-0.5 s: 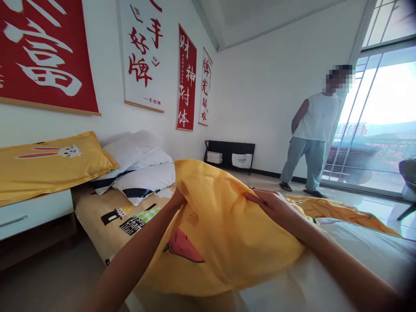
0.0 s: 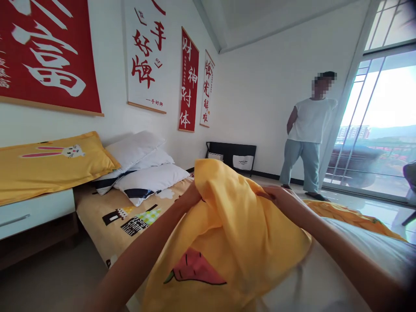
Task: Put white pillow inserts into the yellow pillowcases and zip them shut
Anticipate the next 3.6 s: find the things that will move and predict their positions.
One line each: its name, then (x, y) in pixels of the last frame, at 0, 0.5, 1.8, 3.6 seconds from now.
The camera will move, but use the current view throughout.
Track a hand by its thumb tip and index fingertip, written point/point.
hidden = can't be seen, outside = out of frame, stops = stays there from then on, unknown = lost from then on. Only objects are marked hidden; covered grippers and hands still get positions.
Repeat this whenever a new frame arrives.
yellow pillowcase with carrot print: (228, 238) (228, 244) (228, 246) (239, 238)
right hand: (258, 190)/(262, 199) (247, 198)/(258, 211) (242, 191)/(243, 199) (265, 178)/(279, 190)

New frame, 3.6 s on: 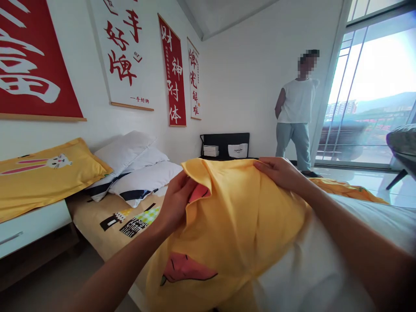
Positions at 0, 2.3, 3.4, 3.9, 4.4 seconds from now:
yellow pillowcase with carrot print: (231, 225) (238, 210) (241, 207) (236, 212) (231, 213)
right hand: (251, 163)/(266, 173) (279, 151)/(283, 162) (294, 156)/(303, 172) (285, 169)/(300, 180) (289, 178)/(292, 182)

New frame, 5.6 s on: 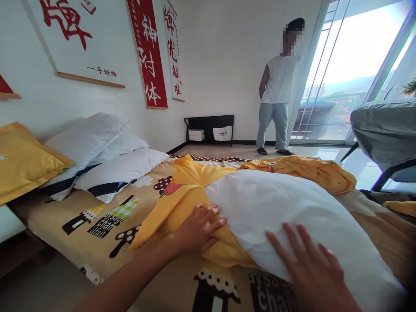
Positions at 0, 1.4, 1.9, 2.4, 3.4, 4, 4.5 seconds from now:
yellow pillowcase with carrot print: (182, 204) (185, 206) (189, 216) (190, 210) (185, 206) (183, 219) (182, 216)
white pillow insert: (292, 221) hidden (277, 214) (266, 216) (259, 216) (262, 220) (254, 214)
left hand: (217, 240)/(224, 222) (260, 234)/(265, 227) (175, 243)/(174, 242) (180, 225)/(182, 228) (173, 220)/(170, 235) (179, 249)/(176, 259) (184, 232)/(185, 236)

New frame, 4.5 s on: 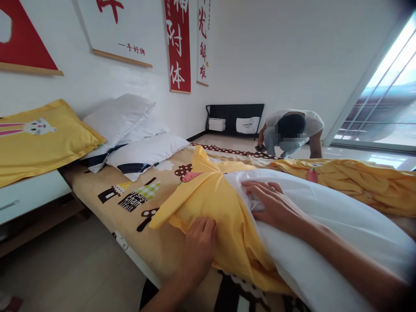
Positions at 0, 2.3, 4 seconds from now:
yellow pillowcase with carrot print: (211, 208) (201, 206) (226, 211)
white pillow insert: (325, 230) (323, 237) (398, 273)
left hand: (214, 226)/(214, 229) (250, 251)/(252, 261) (193, 183)/(198, 179)
right hand: (251, 210)/(240, 195) (224, 224)/(219, 223) (279, 249)/(273, 237)

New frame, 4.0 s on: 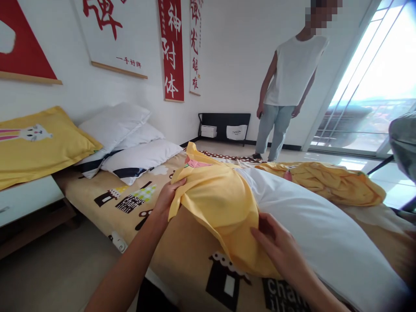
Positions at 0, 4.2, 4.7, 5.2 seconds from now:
yellow pillowcase with carrot print: (214, 201) (177, 171) (219, 178) (264, 184)
white pillow insert: (318, 230) (300, 214) (326, 176) (256, 247)
left hand: (189, 180)/(193, 178) (233, 161)/(235, 162) unknown

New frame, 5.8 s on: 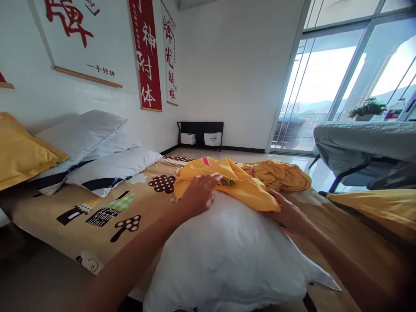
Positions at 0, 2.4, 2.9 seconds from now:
yellow pillowcase with carrot print: (228, 180) (219, 179) (219, 179)
white pillow insert: (228, 251) (224, 252) (231, 235)
right hand: (260, 209)/(264, 191) (264, 228)/(257, 221) (243, 212)/(233, 214)

